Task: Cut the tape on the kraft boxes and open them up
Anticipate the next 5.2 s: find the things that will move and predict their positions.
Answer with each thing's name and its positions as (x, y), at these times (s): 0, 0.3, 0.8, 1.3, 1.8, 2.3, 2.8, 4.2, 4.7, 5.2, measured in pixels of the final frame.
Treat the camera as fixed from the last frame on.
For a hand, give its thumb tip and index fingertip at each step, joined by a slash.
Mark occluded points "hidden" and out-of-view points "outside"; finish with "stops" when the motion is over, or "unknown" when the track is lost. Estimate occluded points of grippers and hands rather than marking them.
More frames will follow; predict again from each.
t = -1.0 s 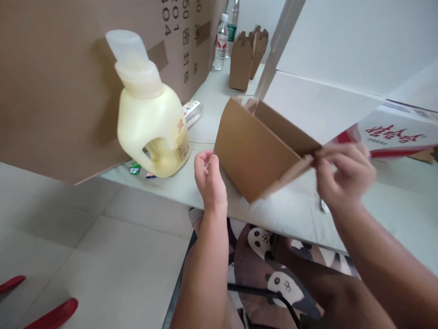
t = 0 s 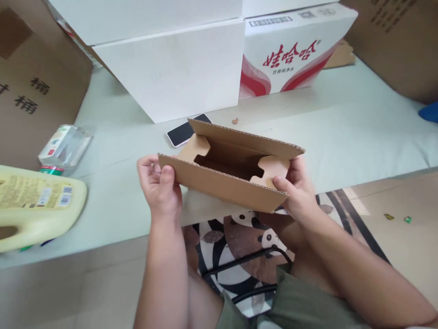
kraft cardboard box: (231, 168) (232, 182) (224, 183) (212, 144) (225, 157) (238, 162) (235, 172) (214, 179) (212, 182) (208, 184)
white utility knife: (228, 181) (228, 181) (228, 181) (228, 181) hidden hidden hidden (270, 151) (288, 210) (284, 210)
left hand: (171, 164)/(162, 163) (179, 163)/(166, 151) (165, 160)/(169, 154) (164, 160)/(178, 160) (190, 166)/(199, 169) (205, 167)/(218, 170) (195, 172)/(189, 151) (189, 188)/(202, 166) stops
right hand: (271, 175)/(273, 152) (284, 188)/(270, 178) (288, 169)/(276, 151) (247, 202)/(232, 176) (254, 195)/(244, 163) (269, 202)/(253, 177) (252, 202)/(238, 188) (278, 177)/(261, 166) (297, 226)/(283, 225) unknown

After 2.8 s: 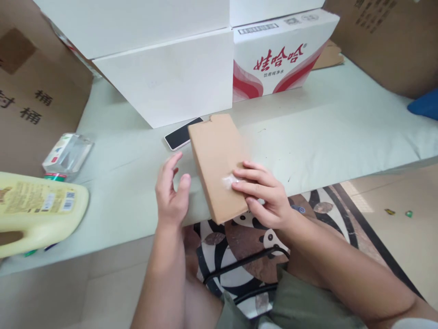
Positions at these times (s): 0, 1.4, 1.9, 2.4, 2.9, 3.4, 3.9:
kraft cardboard box: (220, 167) (210, 172) (209, 173) (209, 174) (209, 173) (210, 173) (206, 172)
white utility knife: hidden (261, 150) (278, 204) (275, 204) (273, 204) (272, 204) (270, 162)
left hand: (190, 172)/(185, 153) (184, 187)/(197, 166) (186, 187)/(198, 166) (185, 188)/(198, 166) (186, 188)/(199, 166) (186, 187)/(200, 165) (179, 185)/(192, 165)
right hand: (245, 198)/(229, 185) (268, 173)/(253, 164) (284, 217)/(272, 217) unknown

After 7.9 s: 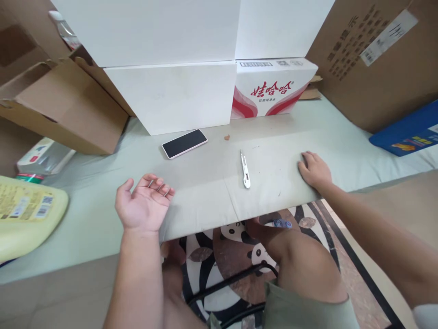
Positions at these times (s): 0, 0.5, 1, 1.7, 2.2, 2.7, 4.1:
kraft cardboard box: (68, 110) (68, 110) (75, 126) (193, 186) (213, 177) (213, 178) (198, 157)
left hand: (132, 177)/(147, 181) (88, 199)/(102, 205) (59, 211)/(65, 229) (53, 221)/(98, 195) (142, 181)/(164, 188) (147, 180)/(161, 185) (155, 176)/(169, 178)
right hand: (298, 159)/(299, 155) (261, 159)/(257, 161) (41, 129)/(14, 106) (236, 195)/(224, 185) (254, 185)/(246, 175) (250, 183)/(261, 162) (226, 208)/(226, 169)

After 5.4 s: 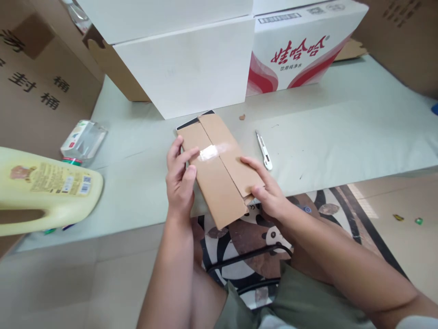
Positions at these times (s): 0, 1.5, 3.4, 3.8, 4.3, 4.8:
kraft cardboard box: (216, 168) (218, 172) (222, 171) (219, 170) (206, 152) (216, 151)
white utility knife: (264, 151) (293, 167) hidden (267, 147) (262, 145) (262, 145)
left hand: (193, 164)/(194, 153) (187, 168)/(199, 159) (193, 170)/(200, 158) (189, 167)/(194, 157) (160, 160)/(172, 153) (167, 160)/(174, 160)
right hand: (253, 187)/(236, 161) (271, 185)/(280, 176) unknown

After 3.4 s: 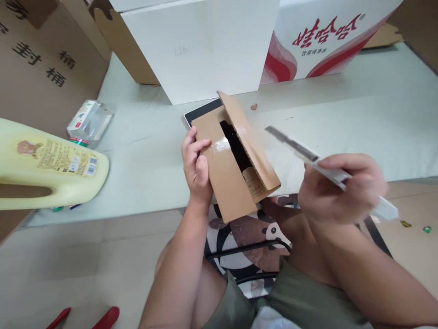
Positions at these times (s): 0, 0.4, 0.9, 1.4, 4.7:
kraft cardboard box: (233, 160) (229, 158) (215, 139) (226, 138) hidden
left hand: (202, 156)/(209, 144) (198, 152)/(203, 144) (168, 144)/(180, 138) (174, 144)/(182, 145) (137, 152)/(152, 150)

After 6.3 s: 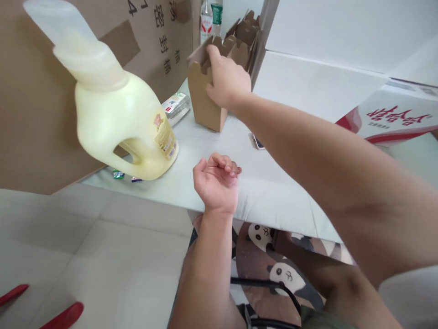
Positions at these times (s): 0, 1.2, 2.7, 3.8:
kraft cardboard box: (209, 87) (322, 196) (331, 192) (296, 153)
left hand: (206, 153)/(220, 168) (366, 176)/(351, 165) (345, 194)/(340, 160) (289, 170)/(286, 169)
right hand: (216, 80)/(208, 63) (411, 230)/outside (414, 226)/outside (371, 220)/(362, 184)

